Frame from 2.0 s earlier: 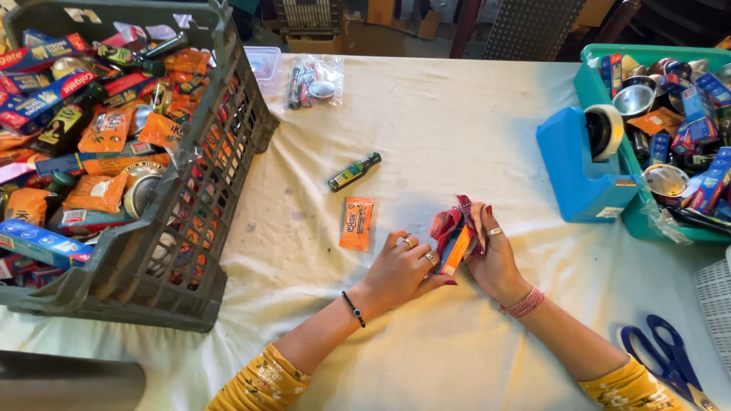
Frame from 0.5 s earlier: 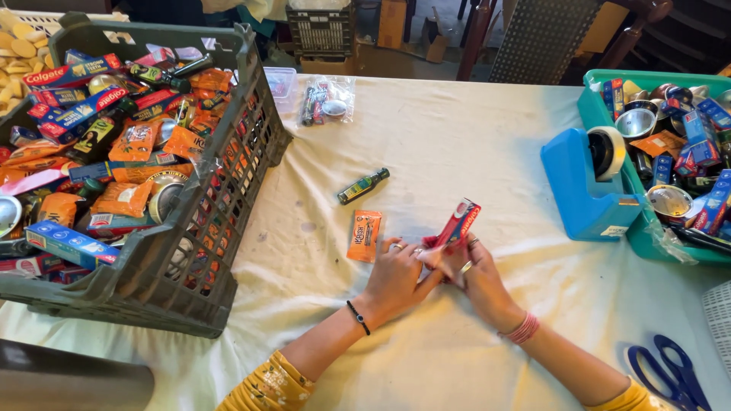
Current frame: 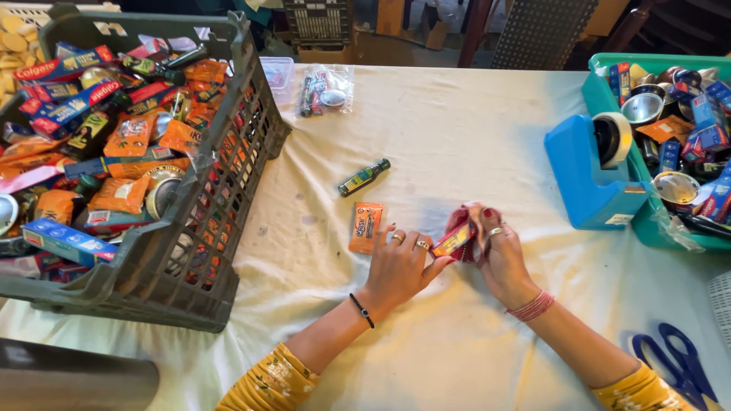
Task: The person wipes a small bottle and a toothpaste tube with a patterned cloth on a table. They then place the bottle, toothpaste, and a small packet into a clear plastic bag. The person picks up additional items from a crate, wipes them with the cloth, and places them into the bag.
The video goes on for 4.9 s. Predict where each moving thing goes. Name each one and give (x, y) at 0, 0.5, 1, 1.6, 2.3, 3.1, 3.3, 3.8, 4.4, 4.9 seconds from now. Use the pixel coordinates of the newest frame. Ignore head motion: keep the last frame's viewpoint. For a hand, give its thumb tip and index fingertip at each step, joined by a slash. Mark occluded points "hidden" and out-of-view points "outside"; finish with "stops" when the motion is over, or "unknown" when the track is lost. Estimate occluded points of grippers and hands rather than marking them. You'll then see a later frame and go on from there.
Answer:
red and blue toothpaste box: (453, 241) (468, 249) (466, 249) (444, 215) (411, 220) (440, 248) (432, 238) (414, 218) (426, 221) (448, 252)
red patterned cloth: (469, 226) (487, 221) (484, 220) (443, 264) (439, 262) (452, 277) (450, 270) (448, 257) (458, 224) (465, 233)
left hand: (449, 261)/(427, 246) (457, 275)/(437, 260) (453, 275)/(435, 267) (429, 234)/(419, 222) (400, 205)/(400, 186) (435, 233)/(438, 216) (417, 209)/(422, 200) (422, 234)/(419, 214) (430, 236)/(427, 209) (451, 272)/(450, 231)
right hand: (491, 208)/(466, 208) (502, 204)/(484, 206) (512, 199)/(481, 204) (457, 231)/(435, 242) (449, 240)/(435, 258) (459, 235)/(434, 256) (453, 233)/(433, 255) (460, 233)/(452, 255) (465, 242)/(476, 199) (478, 221)/(458, 224)

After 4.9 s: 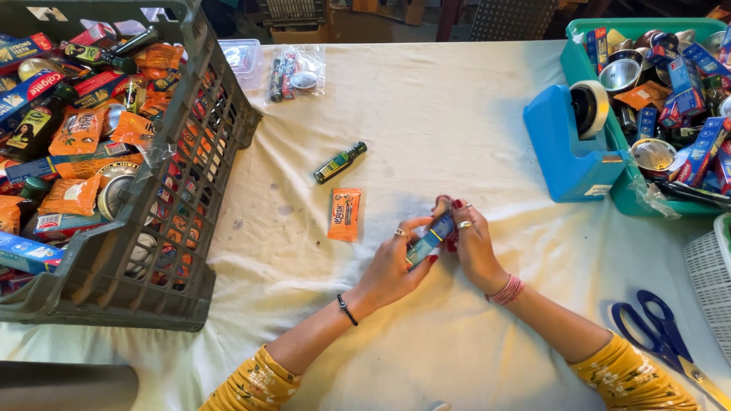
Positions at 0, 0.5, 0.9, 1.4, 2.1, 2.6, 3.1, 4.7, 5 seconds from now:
red and blue toothpaste box: (429, 240) (409, 237) (423, 232) (437, 238) (421, 224) (423, 214) (416, 219) (456, 197) (455, 195)
red patterned cloth: (447, 219) (422, 219) (440, 211) (444, 204) (427, 199) (409, 224) (444, 201) (433, 236) (433, 237)
left hand: (433, 259)/(429, 219) (416, 251)/(398, 203) (428, 251)/(419, 222) (443, 261)/(432, 229) (418, 235)/(413, 209) (401, 224)/(404, 221) (405, 225)/(407, 220) unknown
right hand: (459, 206)/(439, 210) (443, 235)/(420, 207) (456, 212)/(443, 195) (460, 204)/(446, 192) (455, 227)/(433, 196) (432, 249)/(417, 228) (450, 218)/(446, 192) (448, 225)/(433, 214) (443, 226)/(432, 214)

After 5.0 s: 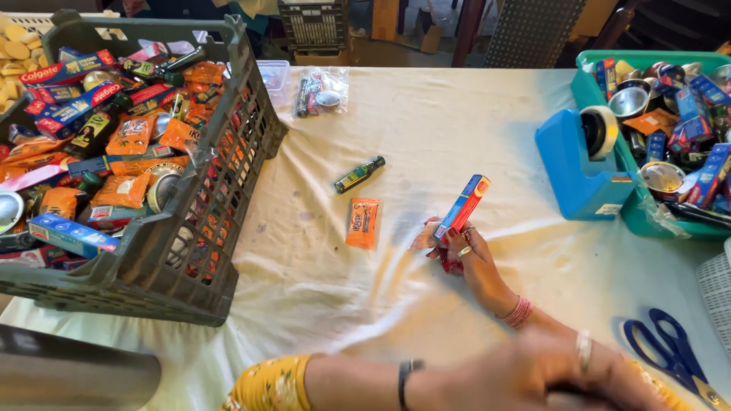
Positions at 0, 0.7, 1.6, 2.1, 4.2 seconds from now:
red and blue toothpaste box: (463, 207) (481, 204) stops
red patterned cloth: (440, 245) (499, 238) (432, 245) (402, 251) (437, 258)
small orange packet: (362, 223) (366, 214) (415, 256) (425, 235) (437, 232)
right hand: (450, 235)/(440, 224) (482, 222)/(501, 227) (427, 263)/(422, 220) (430, 270)/(413, 245) (594, 224)/(571, 180)

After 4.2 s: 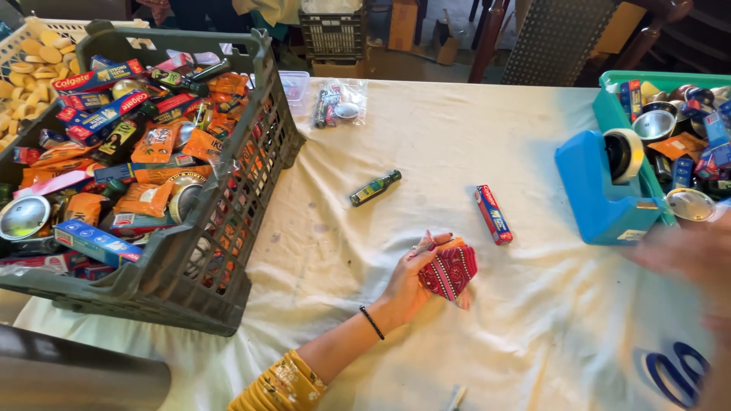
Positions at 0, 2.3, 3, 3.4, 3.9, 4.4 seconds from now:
red patterned cloth: (449, 272) (462, 265) (429, 232) (423, 237) (415, 244) hidden
small orange packet: (450, 245) (441, 249) (412, 246) (416, 253) (438, 235) (417, 246)
left hand: (432, 245)/(448, 237) (441, 259)/(442, 244) (384, 220)/(425, 216) (386, 223)/(431, 221) (382, 220)/(431, 220) (397, 228)/(426, 219)
right hand: (609, 244)/(586, 199) outside/(717, 211) (433, 252)/(416, 219) (436, 256)/(421, 218) (422, 279)/(405, 256) (447, 239)/(433, 212)

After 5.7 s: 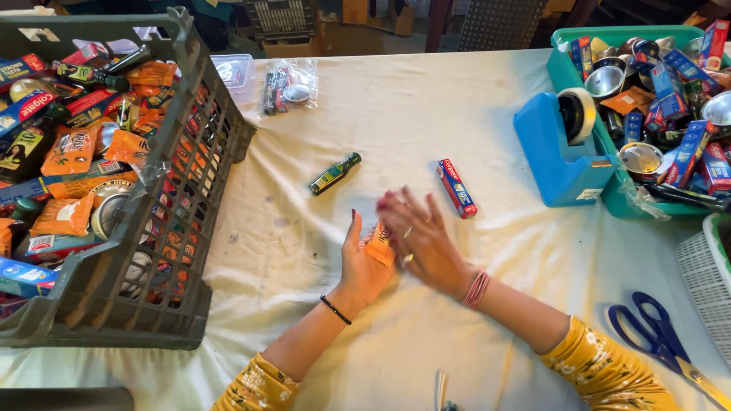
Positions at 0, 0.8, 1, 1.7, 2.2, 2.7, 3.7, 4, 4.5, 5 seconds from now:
red patterned cloth: (386, 204) (392, 211) (395, 206) (387, 220) (393, 236) (395, 219) (405, 204) (431, 199) (411, 209) (423, 198)
small orange packet: (380, 243) (375, 244) (379, 244) (380, 250) (390, 221) (401, 231) (419, 248) (393, 220) (393, 225) (399, 203)
left hand: (353, 213)/(392, 207) (341, 215)/(390, 213) (339, 214)/(393, 213) (340, 218)/(390, 214) (349, 213)/(401, 209) (354, 215)/(382, 226) (418, 247)/(415, 222) (393, 230)/(380, 209) (390, 226)/(383, 216) (384, 222)/(364, 198)
right hand: (399, 246)/(380, 214) (389, 263)/(378, 233) (388, 258)/(379, 223) (399, 252)/(389, 227) (400, 269)/(388, 255) (396, 246)/(388, 232) (425, 200)/(425, 197) (449, 190)/(440, 187) (418, 209)/(416, 207) (428, 199)/(429, 191)

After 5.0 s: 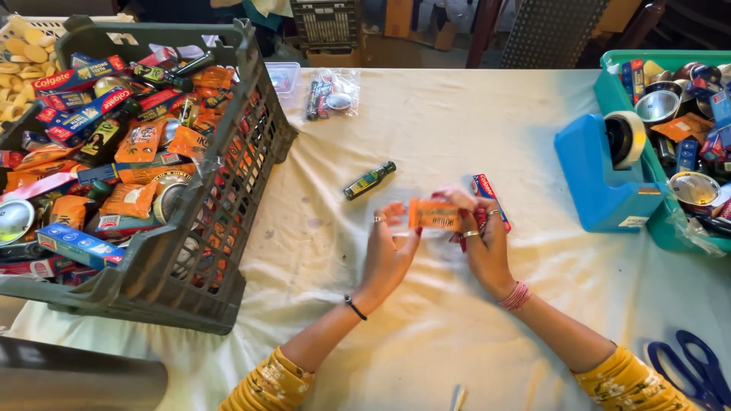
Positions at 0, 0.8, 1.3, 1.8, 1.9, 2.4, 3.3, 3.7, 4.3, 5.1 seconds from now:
red patterned cloth: (459, 211) (447, 216) (453, 223) (454, 220) (454, 221) (458, 221) (450, 226) (460, 213) (412, 227) (422, 218)
small orange packet: (434, 215) (477, 182) stops
small dark green bottle: (369, 180) (371, 183) (377, 187) (379, 192) (380, 193) (407, 203) (421, 237) (425, 235) (423, 223) (426, 225)
left hand: (418, 232)/(399, 206) (377, 215)/(370, 188) (379, 218)/(379, 195) (379, 220)/(373, 193) (380, 220)/(369, 192) (401, 218)/(396, 198) (425, 246)/(434, 229) (420, 240)/(430, 220) (373, 212)/(419, 214) (376, 213)/(420, 216)
right hand: (465, 213)/(466, 204) (458, 218)/(455, 214) (473, 213)/(463, 202) (460, 220)/(466, 200) (460, 221)/(464, 197) (475, 215)/(474, 211) (456, 232)/(463, 212) (474, 233)/(464, 196) (430, 262)/(405, 242) (448, 255)/(416, 234)

